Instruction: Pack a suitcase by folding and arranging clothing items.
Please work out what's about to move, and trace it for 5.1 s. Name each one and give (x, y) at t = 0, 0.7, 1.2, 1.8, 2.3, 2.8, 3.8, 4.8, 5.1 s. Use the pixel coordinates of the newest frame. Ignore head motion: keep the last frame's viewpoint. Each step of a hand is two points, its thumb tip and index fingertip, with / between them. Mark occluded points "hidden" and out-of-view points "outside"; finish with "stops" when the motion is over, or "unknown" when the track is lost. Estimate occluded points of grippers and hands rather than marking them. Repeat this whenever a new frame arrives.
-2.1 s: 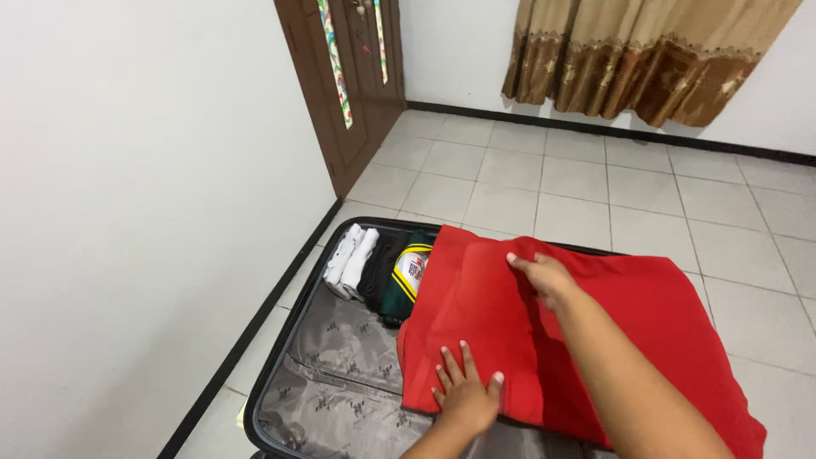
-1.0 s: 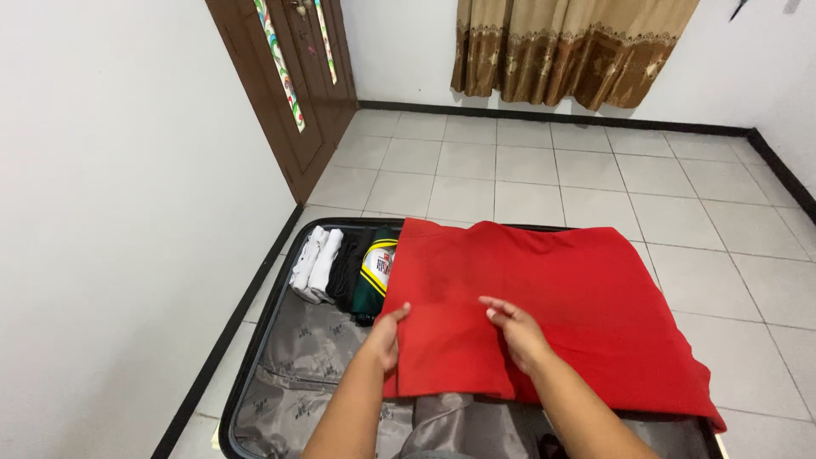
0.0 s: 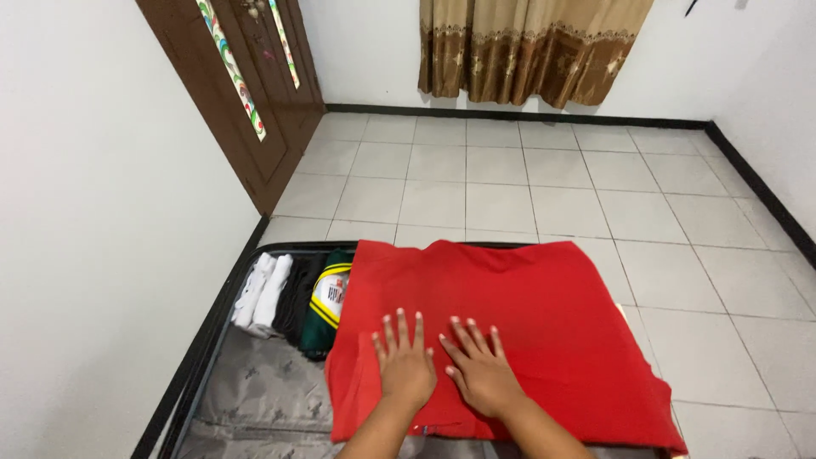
red garment: (485, 325) (493, 319) (494, 315) (497, 367) (500, 376) (495, 368) (483, 374) (477, 376) (498, 377)
left hand: (432, 344)/(416, 308) (377, 242)/(352, 252) (366, 221)/(370, 226) (364, 322)/(360, 327) (359, 362)/(355, 362) (346, 340)/(341, 342) (410, 351)/(393, 320) (469, 326)/(462, 318) (500, 332)/(482, 312)
right hand: (448, 369)/(442, 335) (570, 255)/(585, 251) (592, 269)/(605, 261) (654, 347)/(657, 345) (678, 415)/(671, 386) (423, 333)/(426, 311) (520, 406)/(500, 349) (630, 401)/(632, 438) (638, 416)/(614, 440)

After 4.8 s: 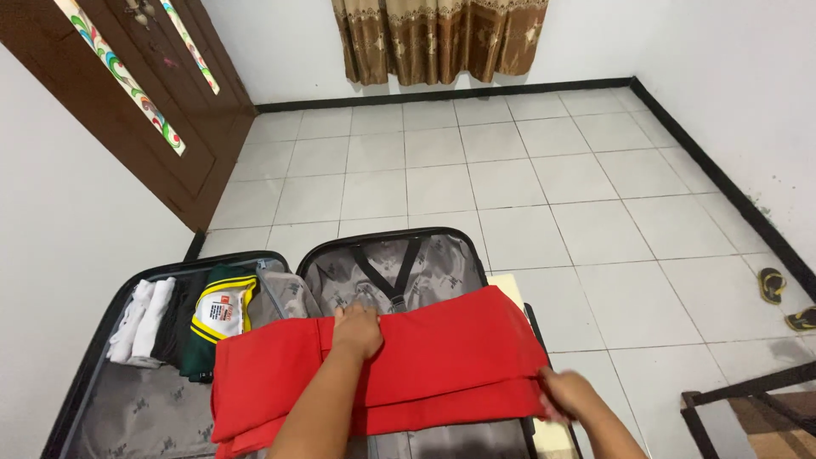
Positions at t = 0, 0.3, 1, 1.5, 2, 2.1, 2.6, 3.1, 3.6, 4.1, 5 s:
red garment: (389, 367) (406, 366) (399, 363) (405, 360) (395, 358) (384, 360) (298, 364) (307, 339) (313, 363) (323, 370) (315, 385)
left hand: (376, 320)/(371, 313) (403, 320)/(387, 303) (469, 341)/(448, 316) (481, 323)/(460, 306) (532, 289)/(494, 276) (511, 298)/(497, 281) (399, 284)/(427, 290) (217, 300)/(252, 290) (225, 383)/(233, 350) (241, 382)/(242, 373) (317, 366)/(306, 325)
right hand: (537, 365)/(542, 400) (542, 378)/(524, 405) (533, 348)/(517, 344) (559, 337)/(526, 329) (540, 301)/(500, 294) (521, 306)/(494, 295) (418, 312)/(429, 278) (351, 324)/(375, 296) (337, 346)/(352, 324) (354, 394)/(357, 381) (386, 366)/(406, 374)

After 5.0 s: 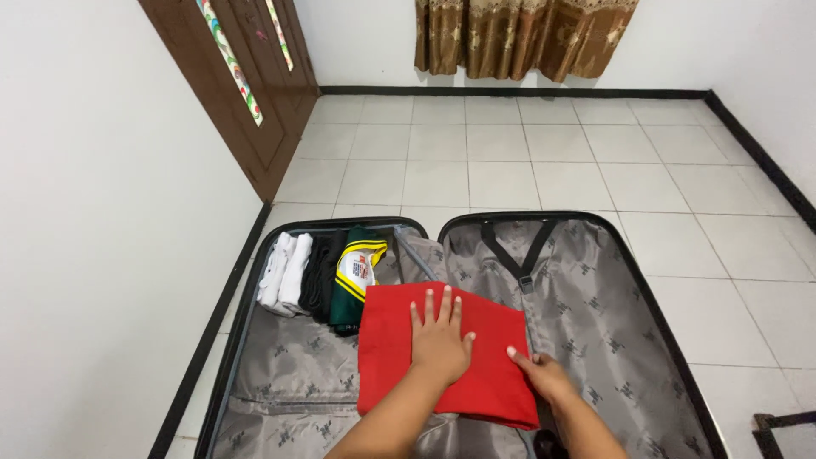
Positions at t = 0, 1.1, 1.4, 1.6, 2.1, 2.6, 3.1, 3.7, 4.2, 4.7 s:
red garment: (449, 354) (401, 338) (389, 361) (387, 362) (421, 358) (427, 366) (425, 366) (456, 366) (444, 356) (439, 363)
left hand: (470, 335)/(454, 297) (404, 317)/(426, 291) (411, 304)/(436, 280) (413, 307)/(447, 283) (372, 330)/(442, 317) (403, 373)/(407, 357) (383, 328)/(393, 338) (482, 354)/(455, 301) (438, 276)/(437, 271) (438, 294)/(424, 285)
right hand: (513, 345)/(523, 357) (393, 339)/(409, 278) (386, 342)/(412, 286) (407, 313)/(434, 274) (486, 303)/(474, 304) (459, 321)/(459, 324) (443, 338)/(439, 329) (491, 345)/(493, 343) (466, 355)/(497, 326) (461, 360)/(500, 327)

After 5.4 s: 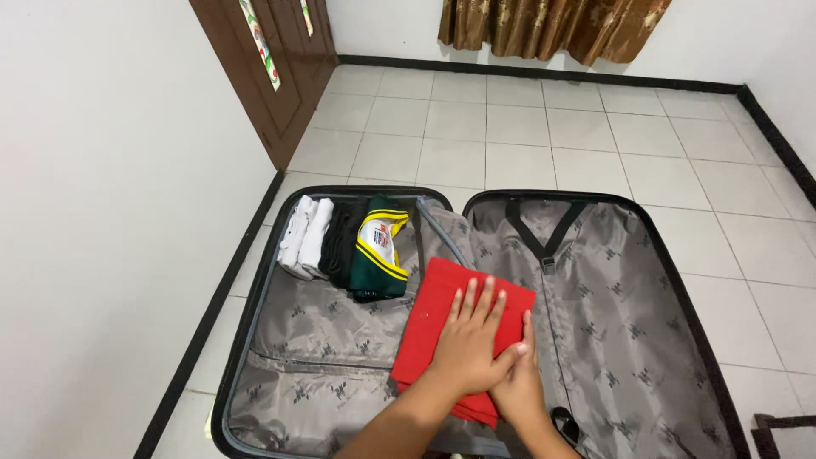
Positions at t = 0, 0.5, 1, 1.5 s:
red garment: (456, 338) (463, 341) (444, 334) (406, 326)
left hand: (523, 347)/(501, 289) (504, 334)/(478, 297) (458, 330)/(455, 293) (374, 322)/(412, 287)
right hand: (484, 360)/(531, 318) (514, 354)/(507, 329) (479, 329)/(461, 304) (433, 310)/(480, 279)

